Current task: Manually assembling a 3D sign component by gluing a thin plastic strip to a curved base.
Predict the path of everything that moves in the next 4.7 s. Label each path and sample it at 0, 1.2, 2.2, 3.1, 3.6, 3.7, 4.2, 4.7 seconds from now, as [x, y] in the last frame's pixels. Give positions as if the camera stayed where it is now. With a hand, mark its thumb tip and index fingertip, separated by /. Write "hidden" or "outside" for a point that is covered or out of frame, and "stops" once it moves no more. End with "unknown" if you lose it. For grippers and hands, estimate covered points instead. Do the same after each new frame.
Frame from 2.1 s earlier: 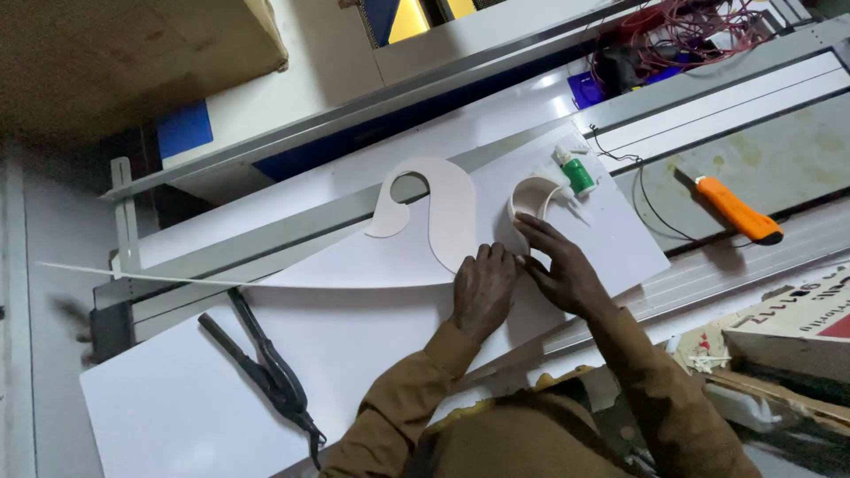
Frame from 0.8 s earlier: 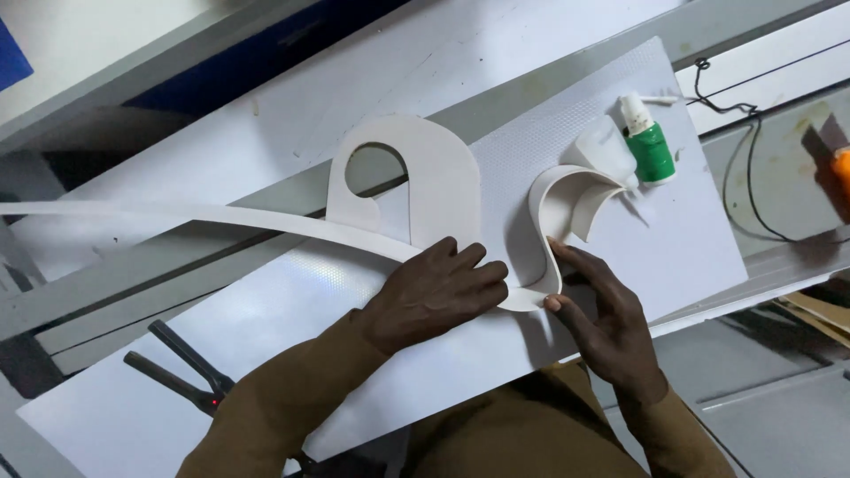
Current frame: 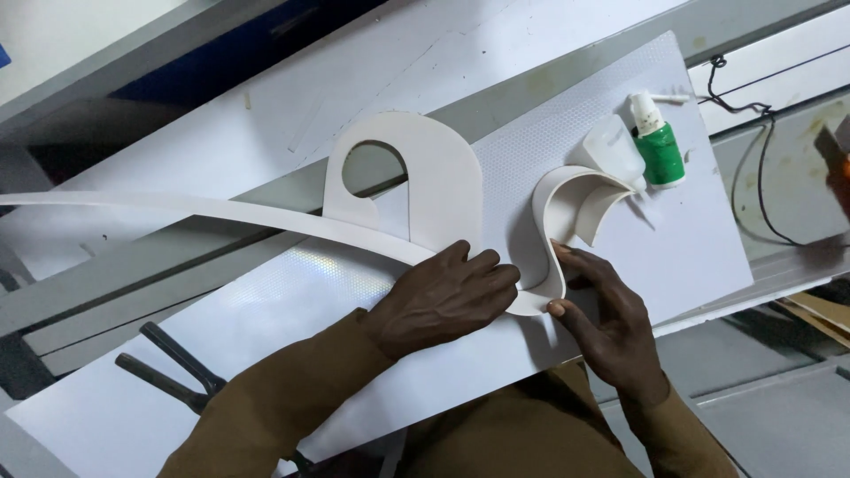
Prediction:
translucent white glue bottle: [614, 151] [614, 151] [642, 139] [544, 393] [535, 386] [534, 385] [547, 394] [567, 388]
left hand: [499, 293]/[491, 294] [481, 281]/[492, 280] [477, 276]/[495, 286] [476, 281]/[500, 281] stops
right hand: [550, 303]/[561, 252] [644, 203]/[649, 160] [630, 181]/[648, 120] [549, 395]/[534, 403] [548, 382]/[527, 393] [548, 381]/[526, 392] [557, 382]/[543, 393] [573, 381]/[562, 390]

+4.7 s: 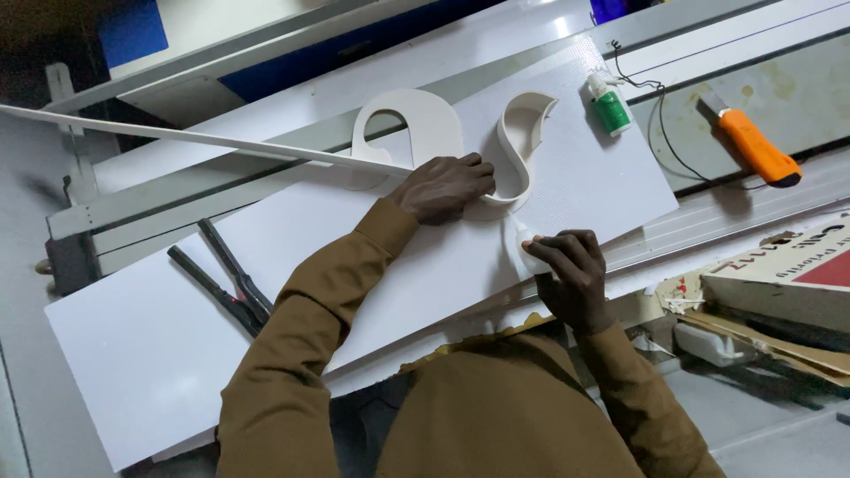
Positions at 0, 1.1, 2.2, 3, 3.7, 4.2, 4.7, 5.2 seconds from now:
translucent white glue bottle: [529, 252] [599, 156] [590, 162] stops
green spray bottle with white cap: [610, 109] [610, 109] [708, 103] [560, 222] [564, 192] [562, 178] [570, 169] [570, 169]
left hand: [459, 199]/[481, 195] [452, 201]/[477, 195] [460, 189]/[485, 198] [452, 204]/[479, 196] [454, 204]/[480, 195] [453, 207]/[478, 198] [468, 194]/[486, 192] [478, 200]/[492, 193]
right hand: [535, 252]/[524, 247] [581, 157]/[603, 150] [749, 98]/[746, 78] [564, 202]/[546, 223] [560, 203]/[573, 180] [559, 198]/[570, 178] [515, 200]/[524, 170] [536, 183]/[531, 164]

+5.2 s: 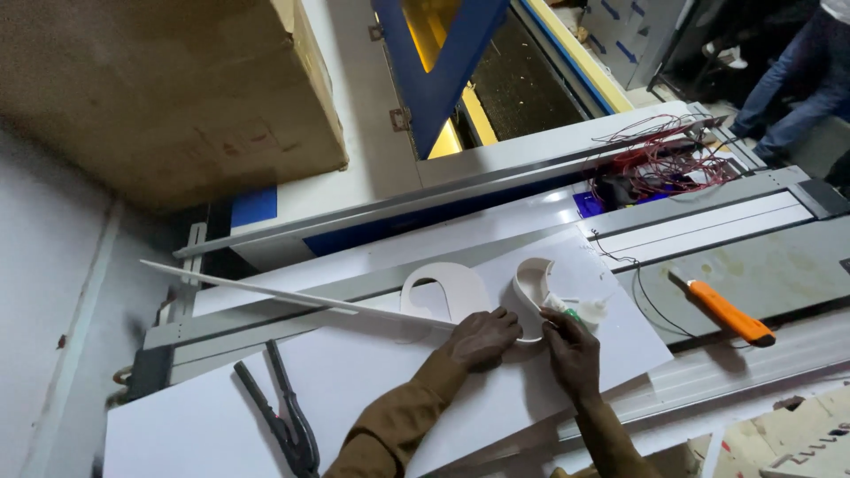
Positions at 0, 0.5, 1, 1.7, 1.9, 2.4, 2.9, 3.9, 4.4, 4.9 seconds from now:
white plastic strip on S-shaped base: [531, 311] [531, 300] [527, 300] [530, 306] [530, 305] [527, 304] [527, 302] [513, 308] [504, 309] [501, 303]
flat white curved letter cutout: [462, 288] [462, 288] [462, 288] [462, 288] [462, 288] [462, 288] [457, 285] [441, 306] [475, 361] [478, 356]
left hand: [500, 343]/[511, 337] [518, 341]/[522, 332] [516, 357]/[523, 331] [532, 356]/[522, 343] [528, 352]/[520, 339] [535, 353]/[529, 339] [464, 330]/[481, 318] [463, 333]/[480, 336] [477, 320]/[477, 321] [456, 330]/[468, 324]
right hand: [546, 326]/[541, 310] [538, 340]/[536, 312] [527, 358]/[519, 335] [526, 354]/[529, 343] [526, 354]/[527, 336] [529, 358]/[525, 334] [528, 358]/[530, 342] [531, 365]/[525, 349] [531, 356]/[520, 345] [534, 354]/[519, 333]

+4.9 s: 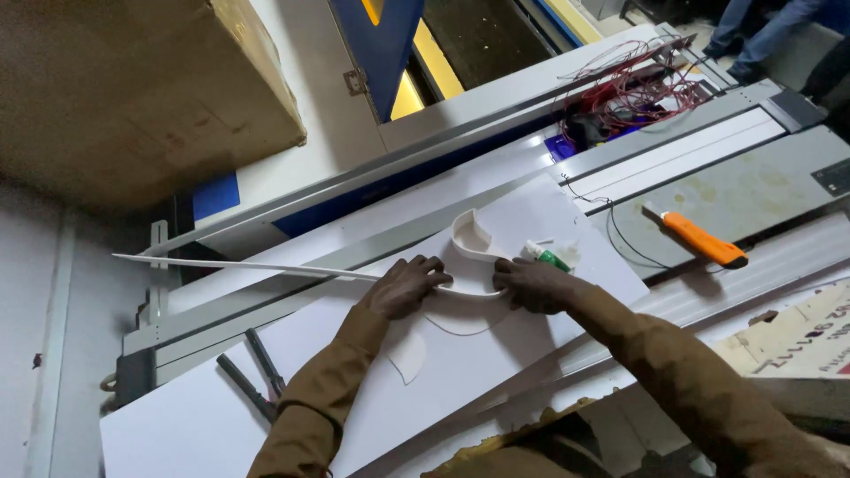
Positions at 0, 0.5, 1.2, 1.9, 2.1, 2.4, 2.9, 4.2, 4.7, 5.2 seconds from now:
flat white curved letter cutout: [458, 316] [468, 331] stops
left hand: [434, 294]/[446, 286] [443, 301]/[458, 295] [461, 296]/[461, 296] [454, 285]/[456, 294] [456, 284]/[455, 295] [457, 277]/[456, 291] [448, 293]/[463, 294] [456, 301]/[473, 298] stops
right hand: [514, 307]/[498, 288] [516, 299]/[491, 283] [511, 285]/[500, 290] [513, 284]/[485, 292] [512, 284]/[486, 285] [499, 281]/[485, 283] [489, 280]/[476, 284] [496, 300]/[493, 303] [496, 302]/[491, 302] [487, 308]/[485, 300]

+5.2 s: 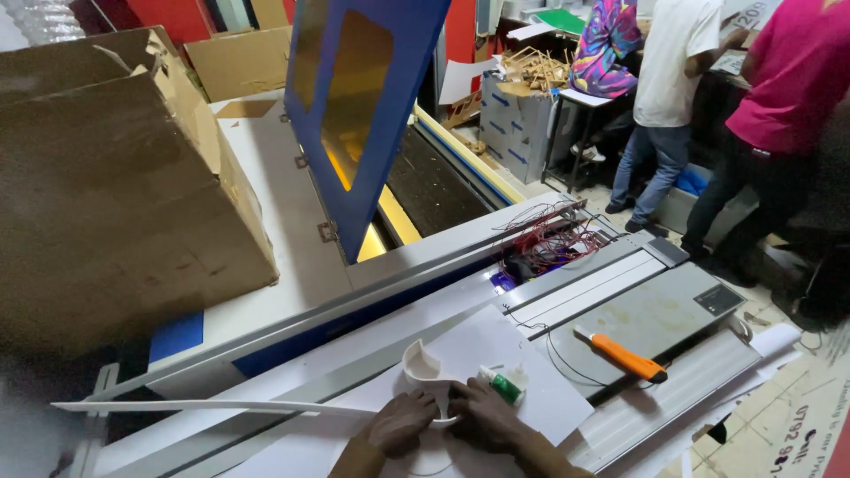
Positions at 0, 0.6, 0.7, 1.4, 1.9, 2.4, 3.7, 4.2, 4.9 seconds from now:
translucent white glue bottle: [515, 377] [515, 377] [515, 377] [515, 377] [515, 377] [515, 377] [515, 377] [515, 377] [498, 437]
right hand: [448, 429]/[446, 421] [447, 423]/[446, 396] [455, 424]/[445, 404] [447, 426]/[447, 403] [462, 403]/[449, 395] [462, 415]/[455, 415] [476, 418]/[469, 406] [516, 398]/[541, 361] [481, 445]/[484, 421]

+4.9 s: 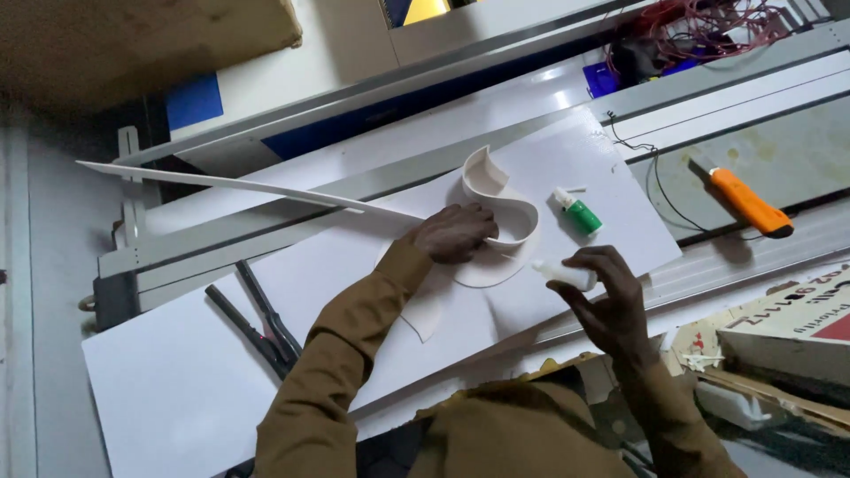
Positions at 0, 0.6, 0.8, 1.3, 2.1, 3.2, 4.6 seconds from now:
translucent white glue bottle: [568, 275] [529, 281] [528, 281] [527, 282] [541, 282] [610, 236] [537, 175]
right hand: [552, 284]/[564, 261] [523, 280]/[527, 275] [522, 279]/[526, 275] [519, 277]/[522, 278] [532, 279]/[537, 278] [590, 239]/[619, 220] [592, 217]/[575, 213]

